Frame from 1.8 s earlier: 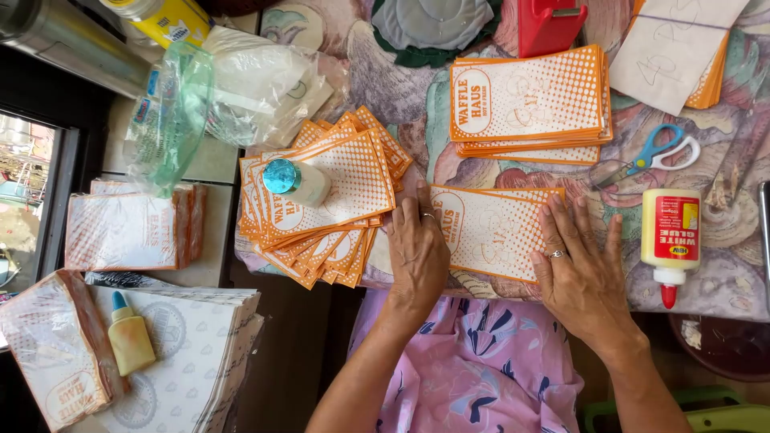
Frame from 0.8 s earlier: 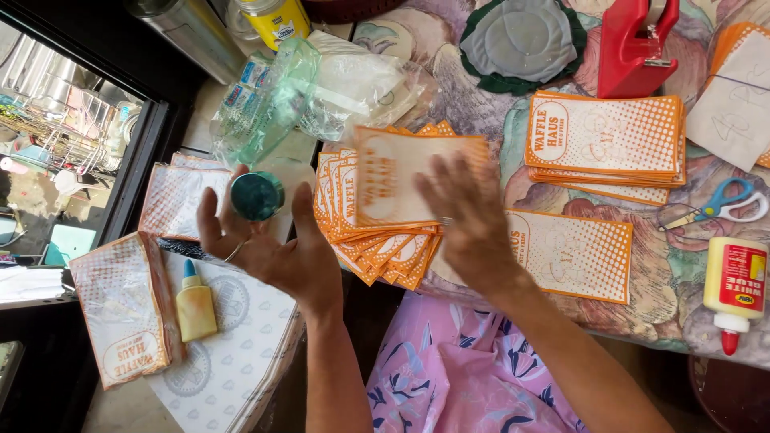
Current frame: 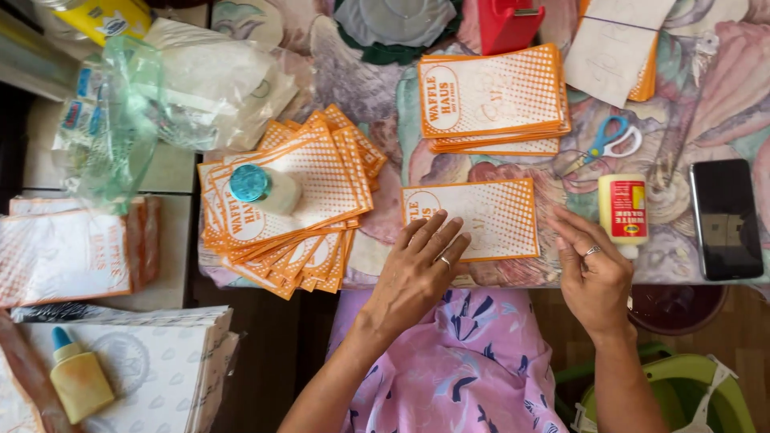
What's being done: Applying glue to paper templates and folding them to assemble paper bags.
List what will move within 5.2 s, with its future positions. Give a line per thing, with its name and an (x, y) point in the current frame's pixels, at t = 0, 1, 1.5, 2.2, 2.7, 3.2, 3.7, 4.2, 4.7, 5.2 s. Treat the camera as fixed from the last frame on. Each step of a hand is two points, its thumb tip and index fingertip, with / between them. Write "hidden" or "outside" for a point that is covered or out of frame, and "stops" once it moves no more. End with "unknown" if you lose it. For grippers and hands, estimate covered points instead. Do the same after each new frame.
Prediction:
orange and white Waffle Haus paper template: (470, 220) (468, 221) (472, 215) (483, 213) (546, 151) (551, 161) (549, 163) (550, 176) (519, 198) (514, 202)
left hand: (473, 266)/(470, 238) (492, 267)/(492, 240) (500, 258)/(492, 237) (503, 215)/(493, 208) (515, 235)/(529, 227) (472, 235)/(484, 219) (459, 215)/(486, 218) (482, 247)/(494, 246) (458, 278)/(464, 280) (431, 280)/(439, 279)
right hand: (559, 236)/(545, 219) (563, 238)/(553, 221) (563, 235)/(558, 218) (571, 216)/(569, 193) (587, 206)/(591, 189) (598, 226)/(661, 192) (520, 240)/(521, 225) (523, 247)/(517, 249) (500, 265)/(486, 265) (509, 280)/(497, 274)

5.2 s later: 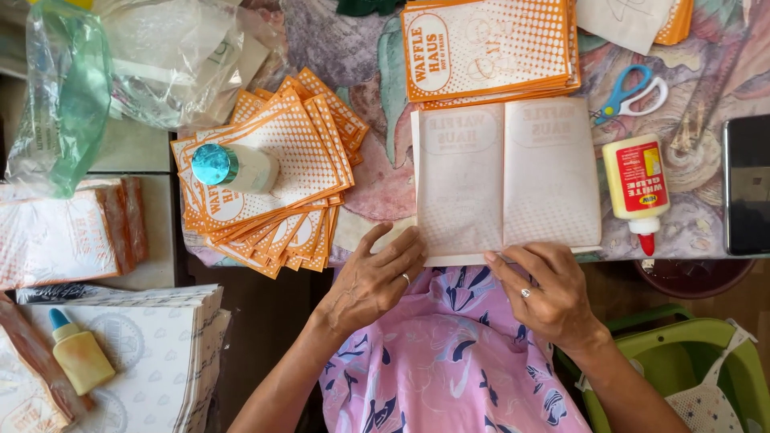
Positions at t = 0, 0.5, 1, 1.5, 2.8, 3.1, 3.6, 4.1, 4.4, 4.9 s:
left hand: (415, 265)/(424, 262) (418, 268)/(421, 256) (422, 258)/(416, 258) (423, 248)/(411, 254) (425, 249)/(413, 254) (425, 248)/(413, 253) (423, 248)/(412, 255) (435, 256)/(440, 256) (437, 266)/(460, 251) (442, 286)/(467, 250)
right hand: (500, 263)/(486, 257) (505, 261)/(503, 256) (489, 253)/(491, 252) (489, 246)/(495, 246) (465, 248)/(483, 241) (482, 246)/(492, 241) (502, 244)/(508, 240) (498, 243)/(503, 244) (509, 249)/(495, 254) (506, 260)/(493, 250)

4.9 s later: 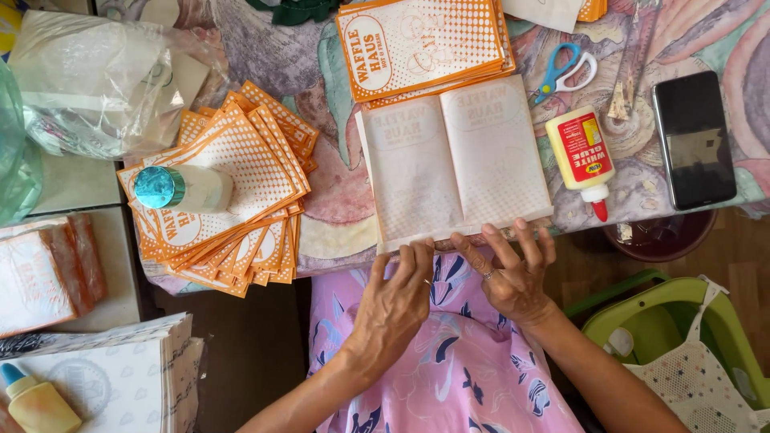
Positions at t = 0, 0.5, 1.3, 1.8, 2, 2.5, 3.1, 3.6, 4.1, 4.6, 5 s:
left hand: (410, 280)/(428, 241) (415, 275)/(450, 239) (413, 276)/(457, 237) (415, 275)/(455, 236) (403, 274)/(433, 236) (395, 291)/(377, 266) (399, 285)/(412, 249) (386, 279)/(426, 247) (405, 274)/(414, 242) (386, 239)/(385, 231) (408, 248)/(387, 238)
right hand: (468, 245)/(454, 237) (493, 241)/(471, 234) (550, 231)/(516, 219) (541, 241)/(514, 221) (541, 246)/(508, 221) (536, 244)/(505, 221) (533, 235)/(508, 220) (531, 236)/(499, 227) (538, 248)/(501, 220) (442, 230)/(441, 226) (435, 234)/(451, 223)

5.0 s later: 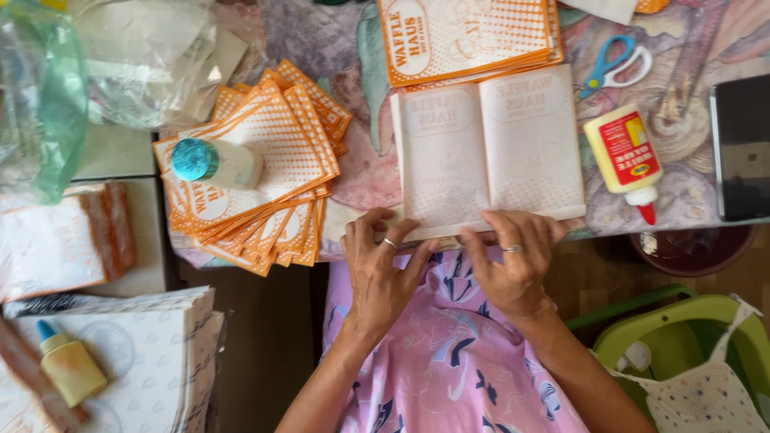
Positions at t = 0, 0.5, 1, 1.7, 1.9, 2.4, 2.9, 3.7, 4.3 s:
orange and white Waffle Haus paper template: (486, 152) (488, 154) (487, 158) (486, 164) (486, 172) (469, 133) (470, 134) (477, 136) (471, 139)
left hand: (435, 238)/(415, 227) (435, 233)/(414, 220) (438, 245)/(405, 214) (432, 218)/(443, 204) (457, 229)/(459, 217) (476, 208)/(469, 196) (477, 206)/(471, 192) (432, 204)/(425, 189) (489, 236)/(479, 232)
right hand: (465, 225)/(482, 215) (615, 200)/(616, 197) (589, 210)/(601, 192) (568, 141)/(568, 127) (585, 155)/(567, 158) (536, 168)/(536, 157) (503, 221)/(511, 218) (493, 241)/(505, 228) (515, 238)/(517, 241)

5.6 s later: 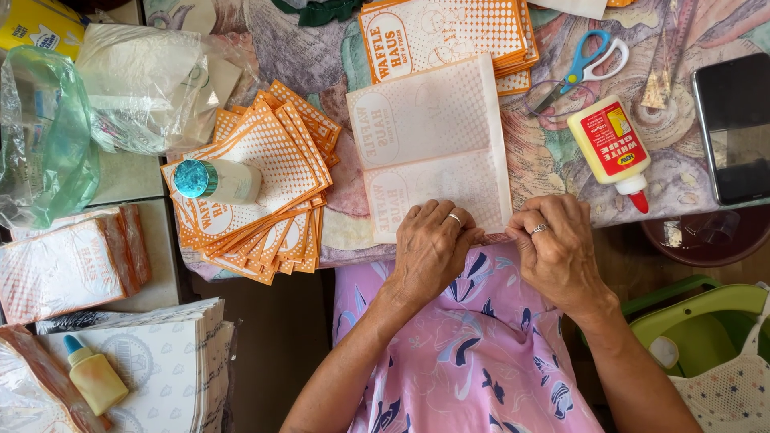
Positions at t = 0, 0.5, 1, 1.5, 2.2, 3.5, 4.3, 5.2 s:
left hand: (485, 229)/(467, 230) (481, 230)/(468, 229) (479, 231)/(468, 222) (477, 232)/(468, 222) (445, 229)/(441, 220) (394, 235)/(383, 214) (411, 254)/(437, 237) (422, 264)/(420, 240)
right hand: (506, 226)/(517, 233) (507, 223)/(516, 233) (503, 221)/(509, 207) (507, 247)/(489, 239) (499, 250)/(460, 239) (490, 253)/(439, 243) (561, 239)/(537, 227) (562, 234)/(529, 226)

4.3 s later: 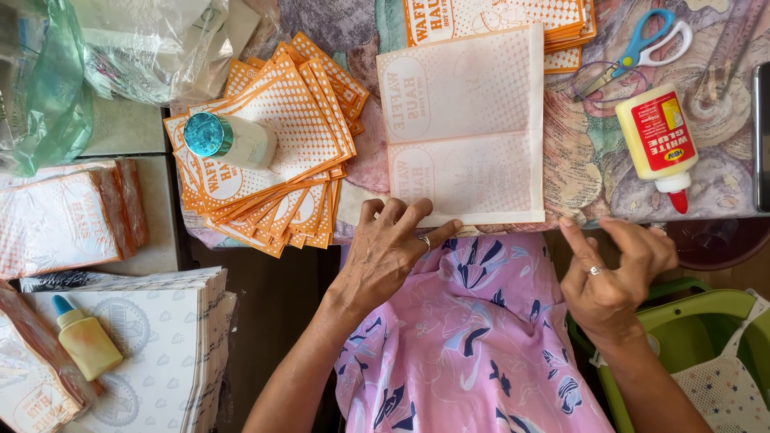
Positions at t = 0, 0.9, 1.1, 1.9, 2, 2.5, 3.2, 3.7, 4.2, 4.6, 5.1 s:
orange and white Waffle Haus paper template: (463, 132) (461, 132) (464, 133) (451, 125) (451, 125) (453, 124) (450, 125) (451, 120) (453, 124) (454, 124) (470, 169)
white glue bottle with red label and nozzle: (659, 140) (659, 140) (659, 140) (633, 117) (620, 113) (614, 103) (612, 184) (501, 205) (593, 165) (649, 141) (665, 133)
left hand: (429, 236)/(458, 221) (440, 248)/(442, 223) (463, 224)/(457, 213) (497, 176)/(508, 139) (496, 177)/(508, 138) (509, 198)/(508, 138) (506, 197)/(505, 140) (484, 142)/(496, 146) (488, 130)/(492, 115) (474, 121)/(453, 15) (483, 194)/(487, 175)
right hand: (590, 232)/(566, 218) (589, 228)/(556, 216) (682, 166)/(686, 153) (612, 131)/(656, 103) (593, 128)/(634, 95) (588, 117)/(630, 87) (595, 198)/(624, 182) (494, 221)/(520, 197) (599, 173)/(611, 155) (662, 138)/(702, 99) (623, 189)/(631, 162)

